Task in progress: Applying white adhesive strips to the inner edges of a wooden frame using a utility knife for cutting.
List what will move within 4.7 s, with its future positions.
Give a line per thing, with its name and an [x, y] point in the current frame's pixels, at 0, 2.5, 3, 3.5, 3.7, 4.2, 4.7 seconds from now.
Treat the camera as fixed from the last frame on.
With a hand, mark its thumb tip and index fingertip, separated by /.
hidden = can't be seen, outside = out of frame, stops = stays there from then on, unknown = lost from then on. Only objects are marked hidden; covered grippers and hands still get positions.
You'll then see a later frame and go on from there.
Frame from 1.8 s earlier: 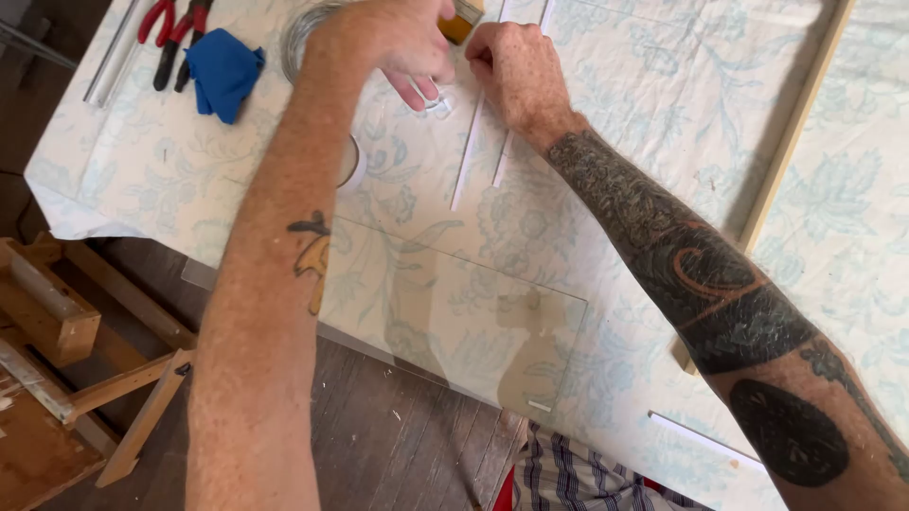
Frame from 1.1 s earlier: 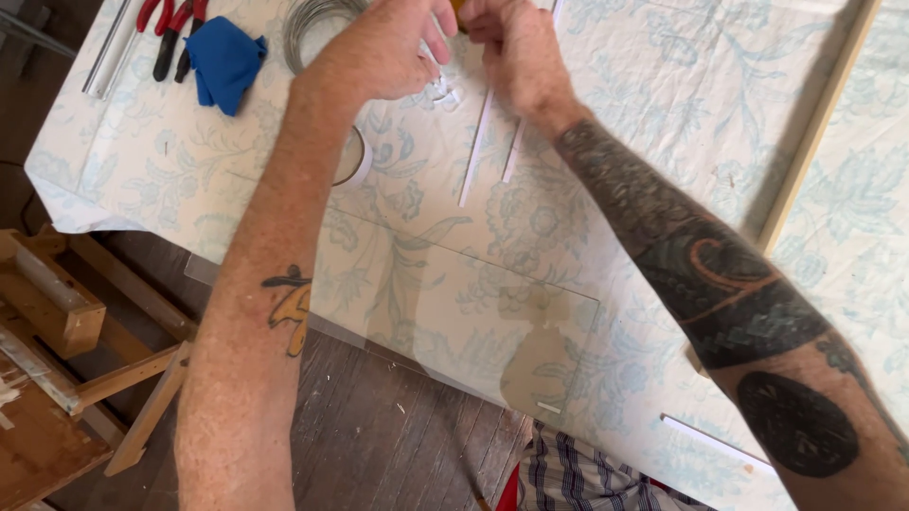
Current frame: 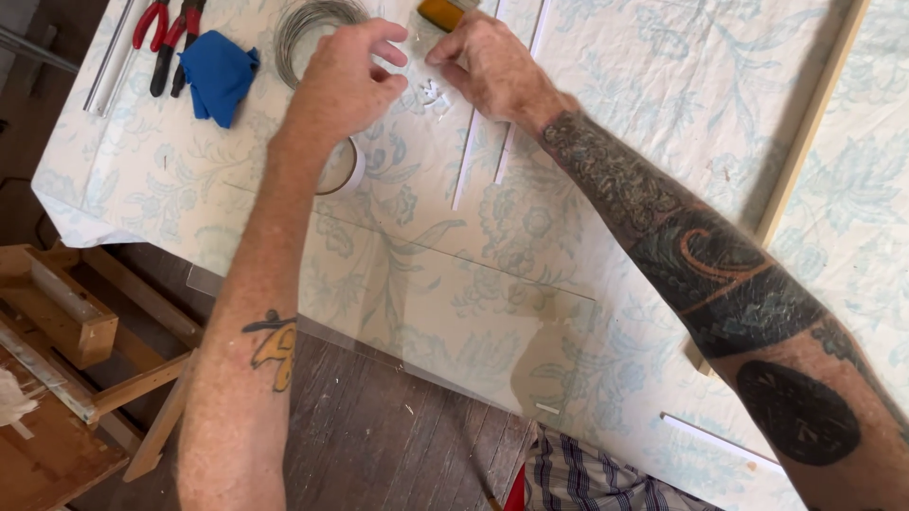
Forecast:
yellow and black utility knife: [443, 13] hidden outside [616, 510] stops
left hand: [398, 81]/[407, 38] outside [578, 481]/[573, 456] [571, 460]/[570, 440] [570, 458]/[569, 439] [571, 461]/[569, 439] [551, 451]/[559, 423]

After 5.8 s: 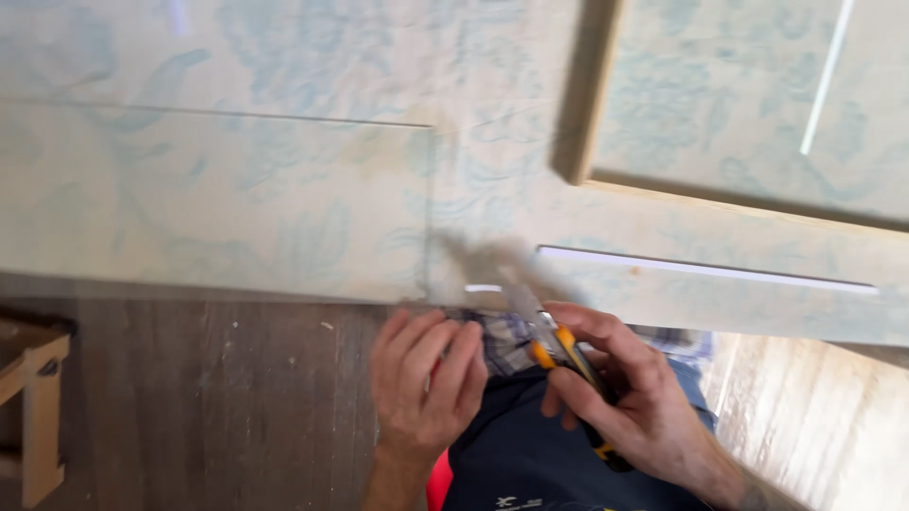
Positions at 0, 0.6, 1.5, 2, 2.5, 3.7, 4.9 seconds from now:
yellow and black utility knife: [565, 362] [658, 348] [657, 348] [658, 348] [657, 348] [693, 353] [782, 306]
small cut piece of white tape: [483, 288] [583, 259] [588, 253] [589, 253] [588, 252] hidden hidden
left hand: [479, 345]/[474, 332] [568, 293]/[572, 268] [570, 291]/[582, 260] [571, 292]/[577, 254] [571, 288]/[580, 253] [635, 341]/[596, 253] outside
right hand: [558, 377]/[546, 314] [643, 352]/[637, 293] [639, 350]/[634, 288] [639, 349]/[636, 289] [638, 350]/[637, 289] [678, 356]/[676, 295] [727, 344]/[744, 249]

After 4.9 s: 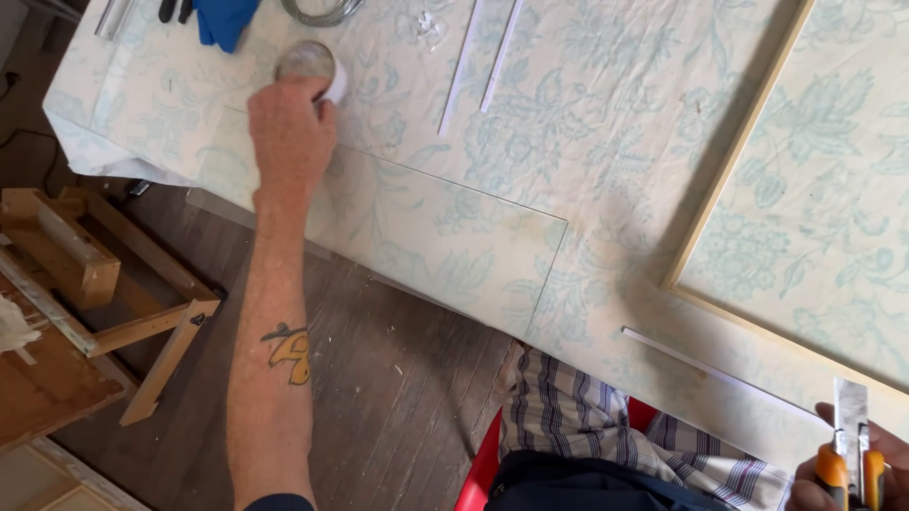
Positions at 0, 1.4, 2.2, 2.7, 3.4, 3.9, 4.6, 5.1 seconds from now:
yellow and black utility knife: [851, 466] [556, 322] [538, 320] [534, 316] [584, 345] [578, 361] [558, 337] [559, 337]
roll of white adhesive tape: [310, 72] [476, 394] [477, 386] [477, 382] [482, 372] [486, 365] [481, 357] [483, 354]
left hand: [329, 102]/[326, 92] [497, 394]/[493, 382] [497, 386]/[494, 373] [497, 382]/[490, 368] [518, 367]/[494, 330] [538, 366]/[495, 321] [536, 366]/[510, 330] [542, 369]/[510, 328]
right hand: [787, 486]/[817, 401] [520, 334]/[550, 323] [513, 325]/[531, 305] [510, 325]/[528, 302] [560, 367]/[562, 302] [571, 384]/[555, 316] [573, 351]/[530, 329] [585, 352]/[529, 327]

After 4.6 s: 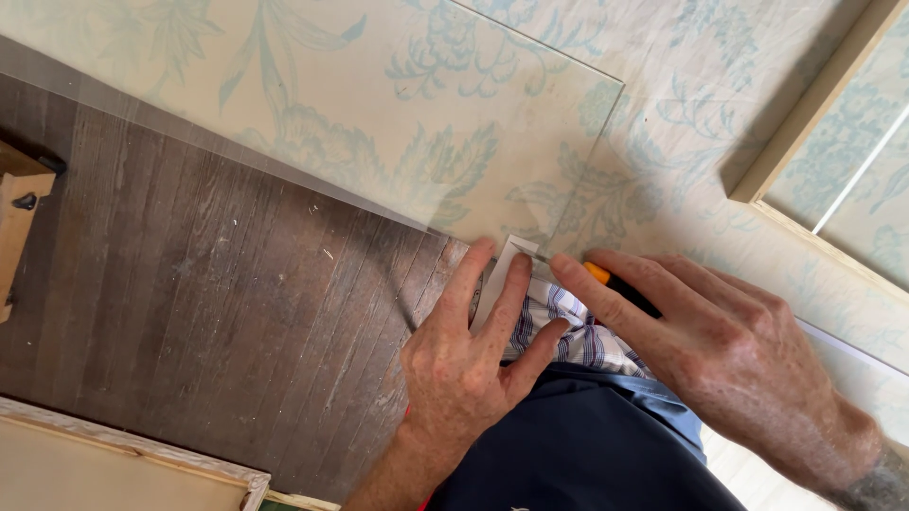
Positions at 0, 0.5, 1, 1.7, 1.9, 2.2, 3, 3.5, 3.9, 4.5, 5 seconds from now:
yellow and black utility knife: [608, 280] [606, 277] [606, 275] [623, 281] [633, 285] [641, 289] [609, 281] stops
left hand: [565, 317]/[523, 261] [573, 321]/[521, 256] [561, 311]/[509, 255] [564, 316]/[510, 253] [565, 317]/[512, 255] [566, 322]/[514, 255] [572, 335]/[522, 260] stops
right hand: [625, 298]/[566, 268] [639, 297]/[562, 263] [654, 287]/[566, 262] [673, 299]/[582, 268] [662, 310]/[588, 273] [662, 314]/[595, 274] [646, 289]/[565, 266] [642, 292]/[562, 262] [634, 294]/[563, 264] [645, 293]/[562, 262] [646, 302]/[566, 262]

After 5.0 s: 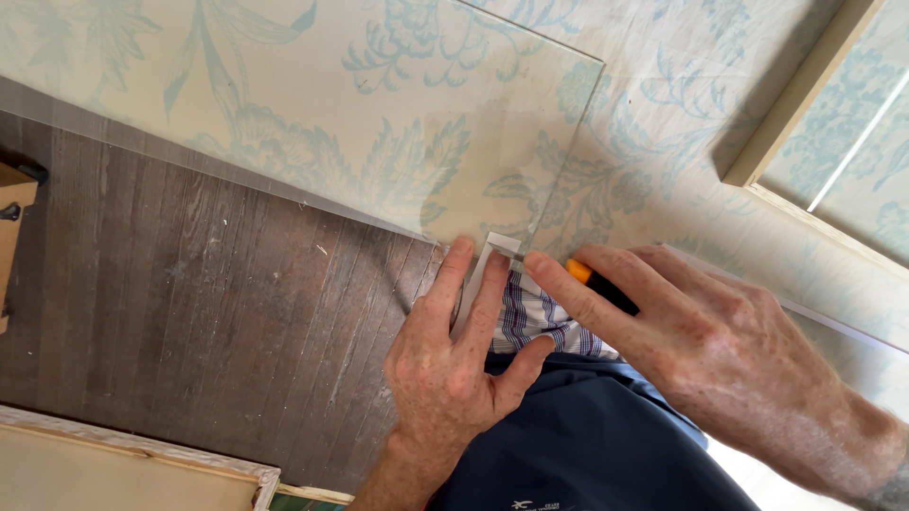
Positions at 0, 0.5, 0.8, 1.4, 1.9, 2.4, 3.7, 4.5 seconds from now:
yellow and black utility knife: [591, 278] [610, 284] [622, 287] [603, 291] [589, 283] [591, 283] [624, 293] [592, 290]
right hand: [632, 300]/[545, 262] [660, 300]/[565, 267] [661, 308]/[575, 275] [630, 305]/[556, 276] [617, 295]/[541, 270] [630, 298]/[541, 268] [664, 311]/[577, 280] [615, 305]/[544, 278]

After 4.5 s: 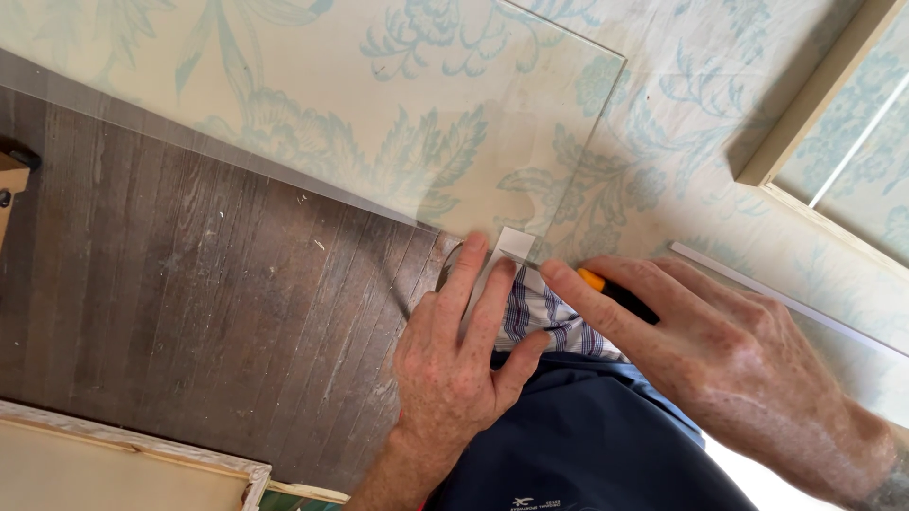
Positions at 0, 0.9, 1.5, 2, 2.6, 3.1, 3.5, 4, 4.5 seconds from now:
yellow and black utility knife: [604, 287] [598, 286] [608, 289] [625, 295] [633, 295] [613, 291] [597, 291] stops
right hand: [626, 302]/[557, 273] [630, 306]/[551, 270] [646, 305]/[563, 270] [654, 316]/[581, 282] [668, 310]/[589, 286] [645, 302]/[564, 278] [643, 300]/[551, 277] stops

